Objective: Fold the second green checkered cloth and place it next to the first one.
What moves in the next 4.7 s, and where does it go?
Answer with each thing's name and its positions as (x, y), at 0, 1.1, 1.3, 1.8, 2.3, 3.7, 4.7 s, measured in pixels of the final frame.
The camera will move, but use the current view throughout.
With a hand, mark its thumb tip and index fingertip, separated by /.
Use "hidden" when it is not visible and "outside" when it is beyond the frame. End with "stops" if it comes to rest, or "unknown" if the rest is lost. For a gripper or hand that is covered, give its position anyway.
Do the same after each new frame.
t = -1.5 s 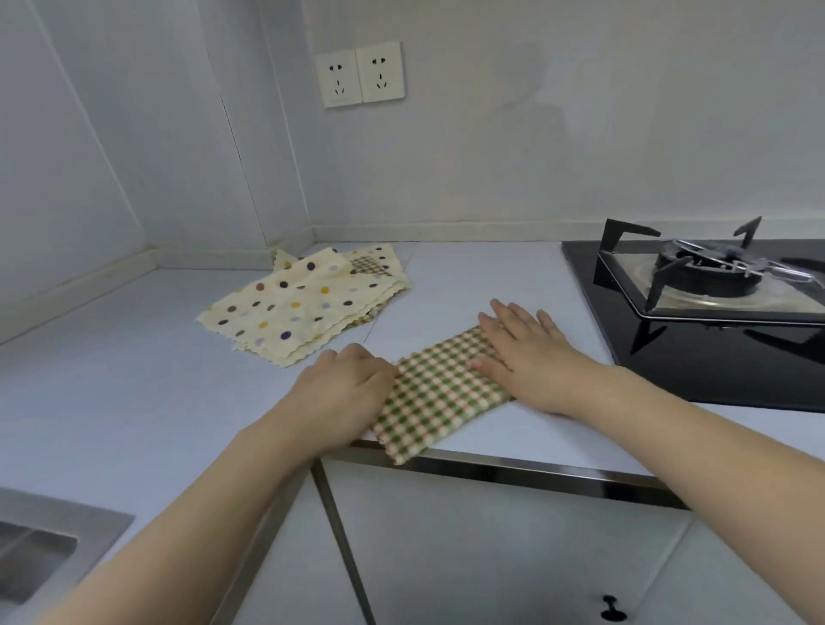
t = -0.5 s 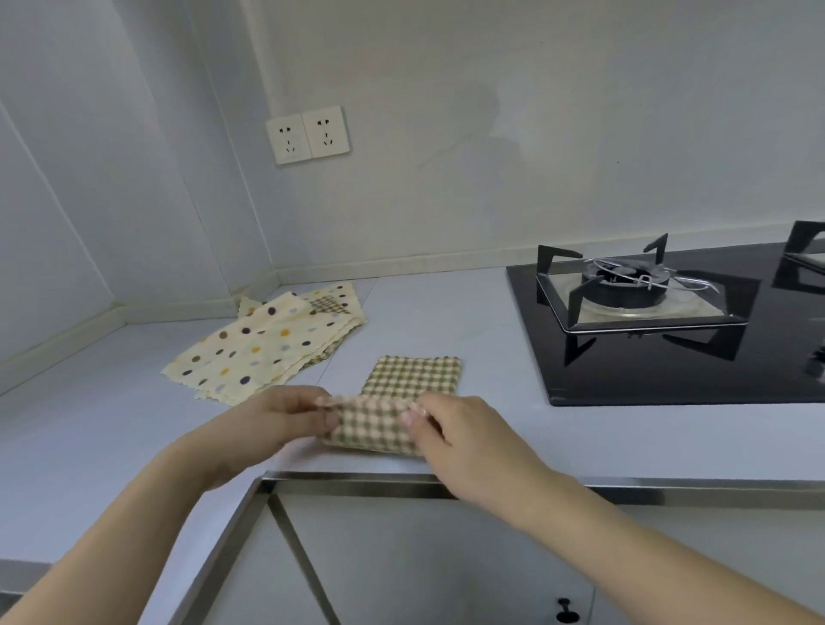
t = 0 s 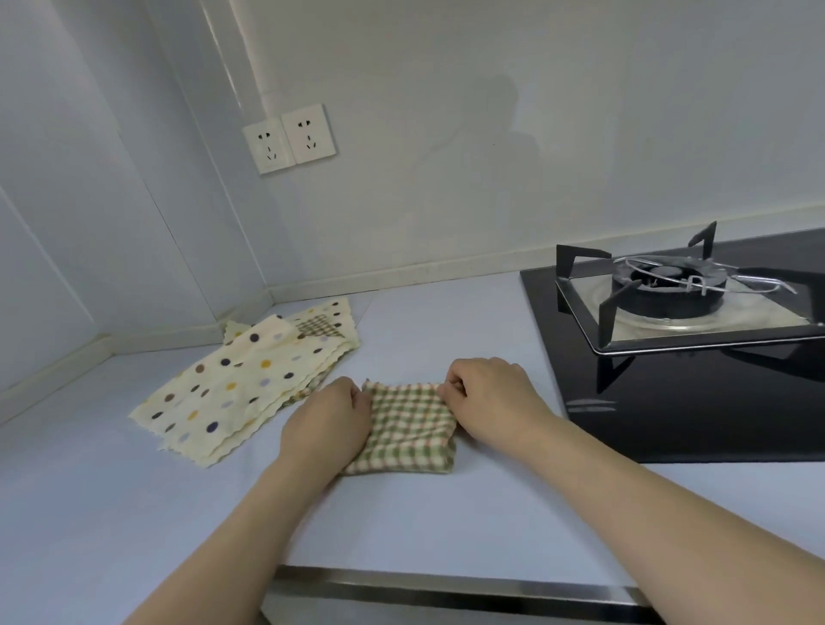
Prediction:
green checkered cloth: (405, 428) (407, 412) (410, 409) (407, 409) (414, 421) (590, 376) outside
left hand: (362, 384)/(354, 409) (431, 446)/(407, 438) (413, 457)/(405, 437) (423, 463)/(396, 428) (442, 469)/(412, 427) (508, 313)/(524, 351) (741, 77)/(743, 109)
right hand: (442, 377)/(450, 390) (446, 386)/(459, 392) (449, 383)/(465, 394) (449, 379)/(469, 395) (439, 378)/(444, 366) (668, 284)/(639, 326) outside

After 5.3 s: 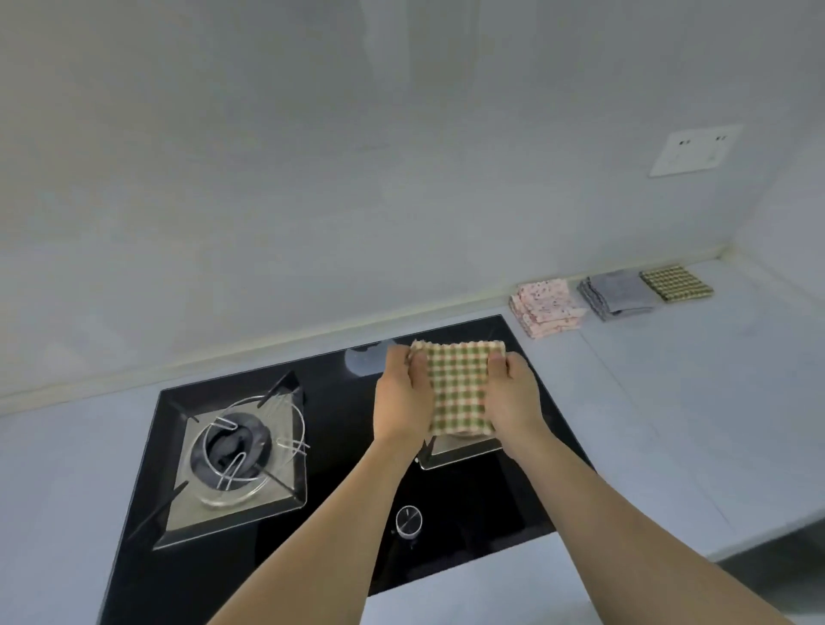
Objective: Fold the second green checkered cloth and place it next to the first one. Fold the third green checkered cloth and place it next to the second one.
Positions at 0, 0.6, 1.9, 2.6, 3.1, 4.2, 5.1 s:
green checkered cloth: (458, 388) (658, 299) (679, 279) (679, 279) hidden hidden hidden
left hand: (418, 348)/(423, 365) (629, 274)/(633, 281) (660, 276)/(651, 266) (434, 327)/(426, 309) (98, 453)/(97, 428) outside outside
right hand: (499, 349)/(485, 361) (698, 291)/(685, 295) (714, 281)/(717, 260) (502, 325)/(497, 299) (181, 433)/(173, 400) outside outside

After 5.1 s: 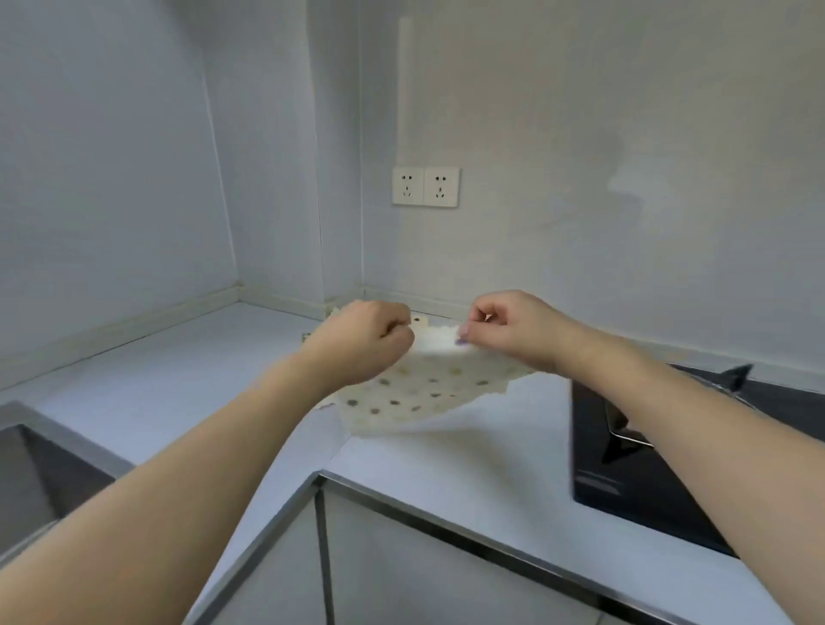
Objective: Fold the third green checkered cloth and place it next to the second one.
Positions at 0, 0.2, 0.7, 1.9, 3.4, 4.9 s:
yellow polka dot cloth: (425, 380) (507, 468) (450, 446) (426, 481) (422, 462) (446, 449)
left hand: (399, 326)/(384, 339) (442, 304)/(420, 320) (410, 348)/(420, 355) (382, 487)/(387, 481) (379, 420)/(380, 426) (416, 402)/(414, 408)
right hand: (457, 332)/(476, 342) (568, 313)/(563, 318) (516, 359)/(505, 360) (516, 479)/(517, 489) (524, 442)/(523, 442) (496, 406)/(504, 377)

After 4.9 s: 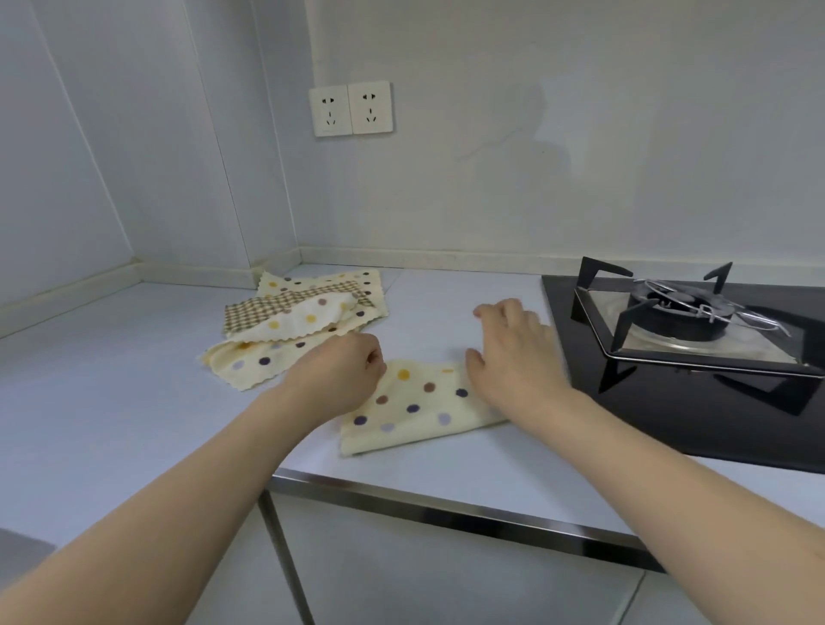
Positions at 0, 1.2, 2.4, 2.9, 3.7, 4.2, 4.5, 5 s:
yellow polka dot cloth: (423, 403) (461, 389) (400, 437) (417, 413) (435, 391) (449, 373) (444, 372) (445, 383)
left hand: (376, 356)/(375, 366) (430, 412)/(415, 371) (315, 499)/(349, 438) (333, 428)/(337, 437) (425, 339)/(404, 355) (474, 394)/(449, 389) (448, 403)/(441, 387) (453, 400)/(445, 389)
right hand: (475, 345)/(480, 310) (489, 339)/(487, 312) (384, 581)/(399, 528) (378, 483)/(410, 460) (472, 348)/(476, 355) (493, 364)/(469, 363) (492, 361)/(474, 362) (487, 359)/(489, 360)

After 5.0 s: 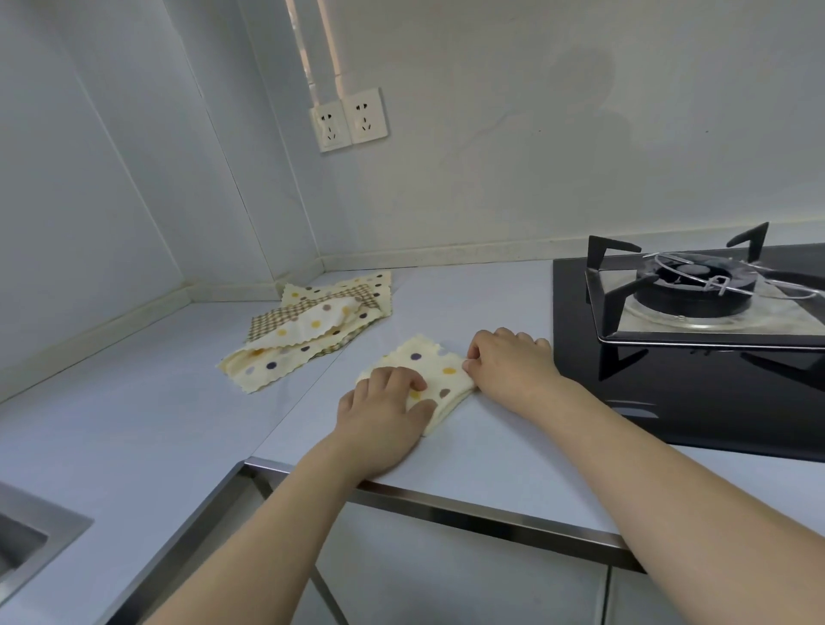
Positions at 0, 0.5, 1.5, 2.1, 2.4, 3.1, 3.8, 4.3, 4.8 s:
yellow polka dot cloth: (425, 378) (423, 384) (426, 362) (414, 355) (425, 330) outside outside hidden hidden
left hand: (426, 393)/(424, 383) (398, 352)/(396, 341) (396, 323)/(393, 310) (409, 320)/(408, 325) (420, 316)/(413, 307) outside outside outside outside
right hand: (468, 352)/(474, 352) (447, 366)/(486, 374) (477, 327)/(478, 308) (469, 313)/(462, 284) (485, 315)/(492, 290) outside outside unknown

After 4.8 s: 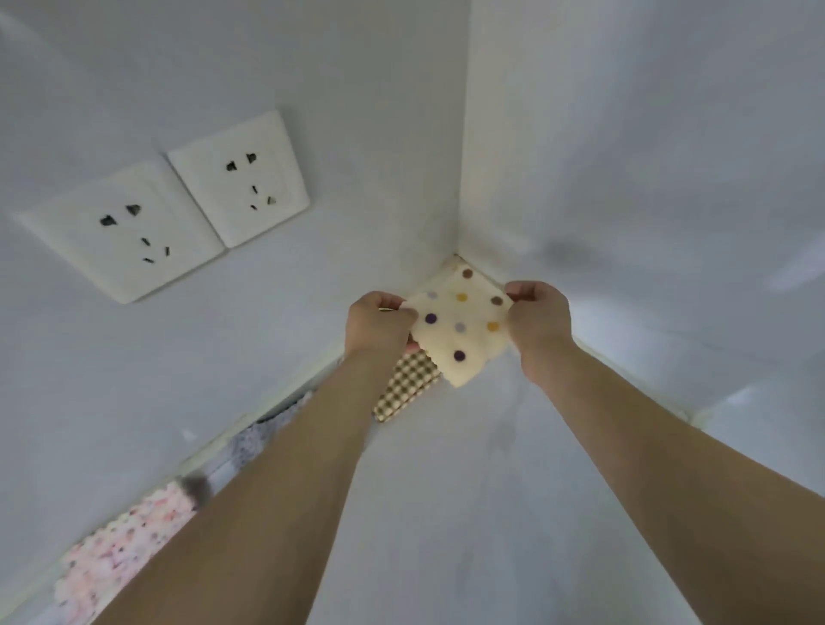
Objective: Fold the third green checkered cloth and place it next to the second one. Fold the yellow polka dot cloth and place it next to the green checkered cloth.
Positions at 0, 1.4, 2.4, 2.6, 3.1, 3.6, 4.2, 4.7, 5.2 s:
yellow polka dot cloth: (460, 322) (359, 597) hidden hidden hidden hidden hidden hidden hidden
left hand: (408, 318)/(408, 312) outside unknown
right hand: (523, 317)/(504, 288) outside/(224, 619) unknown

